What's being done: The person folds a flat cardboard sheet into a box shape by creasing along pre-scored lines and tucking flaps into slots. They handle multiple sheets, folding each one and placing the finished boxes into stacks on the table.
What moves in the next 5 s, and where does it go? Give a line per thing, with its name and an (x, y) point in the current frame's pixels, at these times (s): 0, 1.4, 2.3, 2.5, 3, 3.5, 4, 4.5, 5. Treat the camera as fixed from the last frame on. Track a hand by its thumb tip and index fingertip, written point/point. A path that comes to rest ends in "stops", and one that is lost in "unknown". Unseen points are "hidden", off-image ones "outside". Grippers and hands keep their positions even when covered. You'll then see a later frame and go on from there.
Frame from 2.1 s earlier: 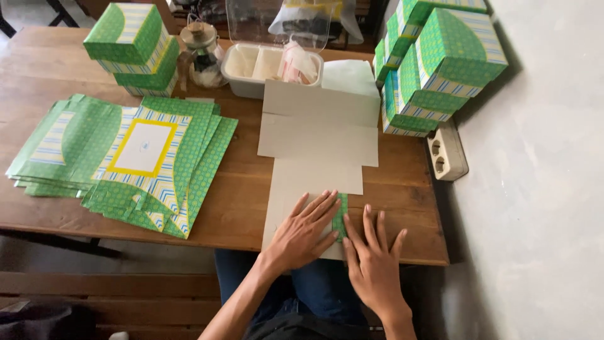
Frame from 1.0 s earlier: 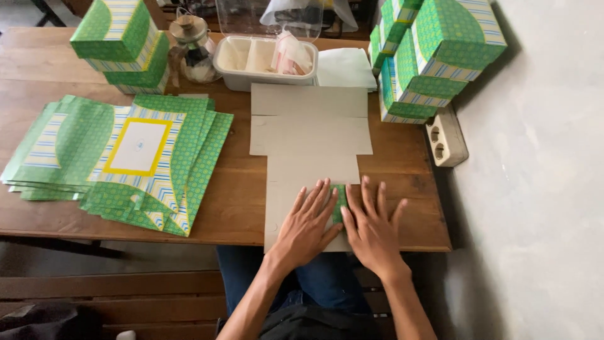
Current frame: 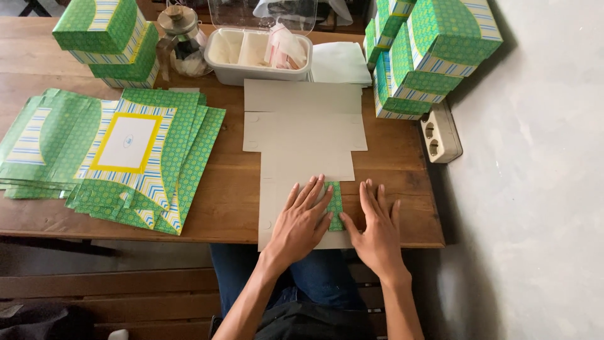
green patterned cardboard box sheet: (305, 157) (306, 156) (304, 157) (304, 156) (298, 159) (301, 158) (302, 158) (305, 169) (306, 171)
right hand: (340, 215)/(361, 183) (335, 192)/(356, 163) (340, 210)/(359, 175) (337, 189)/(356, 157) (330, 214)/(342, 178) (293, 215)/(297, 185) (294, 217)/(297, 187) (298, 227)/(301, 197) (297, 224)/(302, 196)

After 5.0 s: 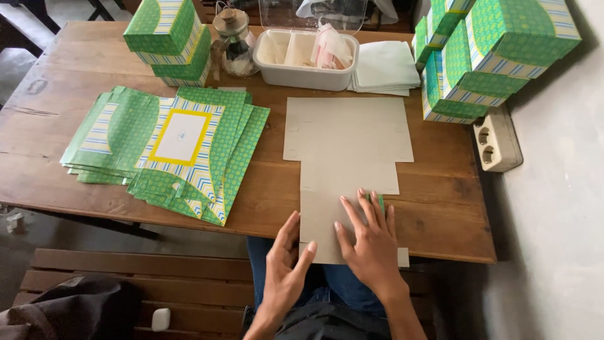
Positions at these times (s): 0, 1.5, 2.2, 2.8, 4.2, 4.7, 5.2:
left hand: (314, 245)/(297, 212) (316, 224)/(323, 198) (311, 196)/(310, 195) (313, 209)/(311, 185) (314, 188)/(314, 176) (316, 224)/(317, 174) (314, 242)/(316, 175)
right hand: (336, 225)/(342, 197) (327, 225)/(322, 201) (315, 233)/(318, 200) (315, 233)/(318, 200) (326, 225)/(320, 200) stops

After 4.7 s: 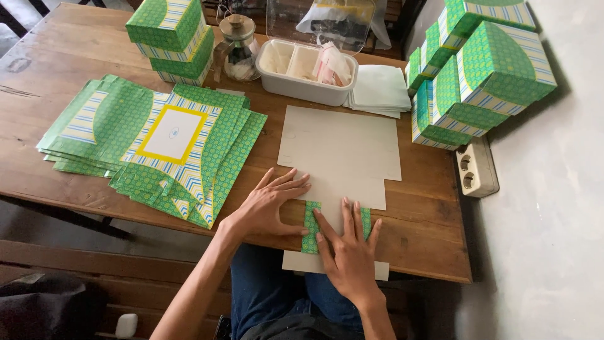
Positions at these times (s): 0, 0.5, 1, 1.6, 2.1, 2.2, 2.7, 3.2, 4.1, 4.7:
green patterned cardboard box sheet: (339, 182) (338, 182) (339, 184) (339, 183) (338, 183) (338, 184) (334, 191) (335, 182) (349, 159) (325, 149)
left hand: (308, 235)/(312, 186) (305, 252)/(311, 186) (309, 203)/(311, 181) (306, 236)/(312, 184) (308, 238)/(311, 183) (307, 221)/(310, 182) (297, 208)/(298, 175) (268, 220)/(295, 191) (307, 197)/(310, 164) (304, 196)/(302, 161)
right hand: (317, 236)/(313, 211) (316, 237)/(313, 212) (318, 237)/(314, 212) (317, 237)/(314, 211) (317, 238)/(315, 210) (316, 238)/(320, 208) (304, 229)/(311, 225) (363, 233)/(364, 228) (416, 192)/(412, 188) (380, 182)/(379, 184)

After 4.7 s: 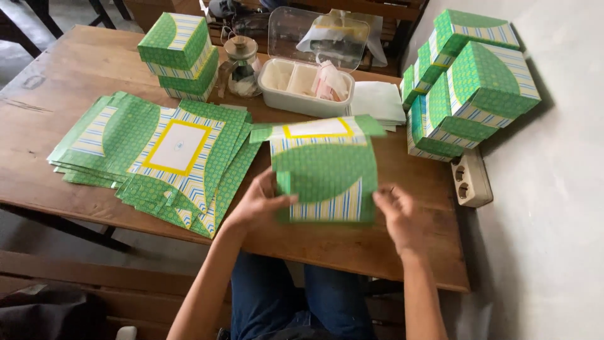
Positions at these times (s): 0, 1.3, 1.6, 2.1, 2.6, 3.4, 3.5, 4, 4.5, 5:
green patterned cardboard box sheet: (322, 159) (330, 164) (325, 171) (321, 175) (323, 175) (323, 176) (323, 174) (324, 173) (323, 176) (328, 176)
left hand: (301, 203)/(300, 170) (289, 182)/(293, 159) (294, 212)/(277, 170) (336, 237)/(348, 209) (349, 245)/(359, 218) (350, 246)/(359, 211) (352, 245)/(355, 213) (348, 231)/(352, 206) (351, 234)/(351, 206) (350, 236)/(351, 209)
right hand: (374, 190)/(374, 192) (378, 206)/(376, 204) (375, 209)/(374, 207) (367, 211)/(366, 210) (372, 214)/(366, 214) (366, 239)/(364, 226) (362, 240)/(359, 225) (353, 253)/(352, 227) (361, 230)/(358, 199) (355, 257)/(356, 228)

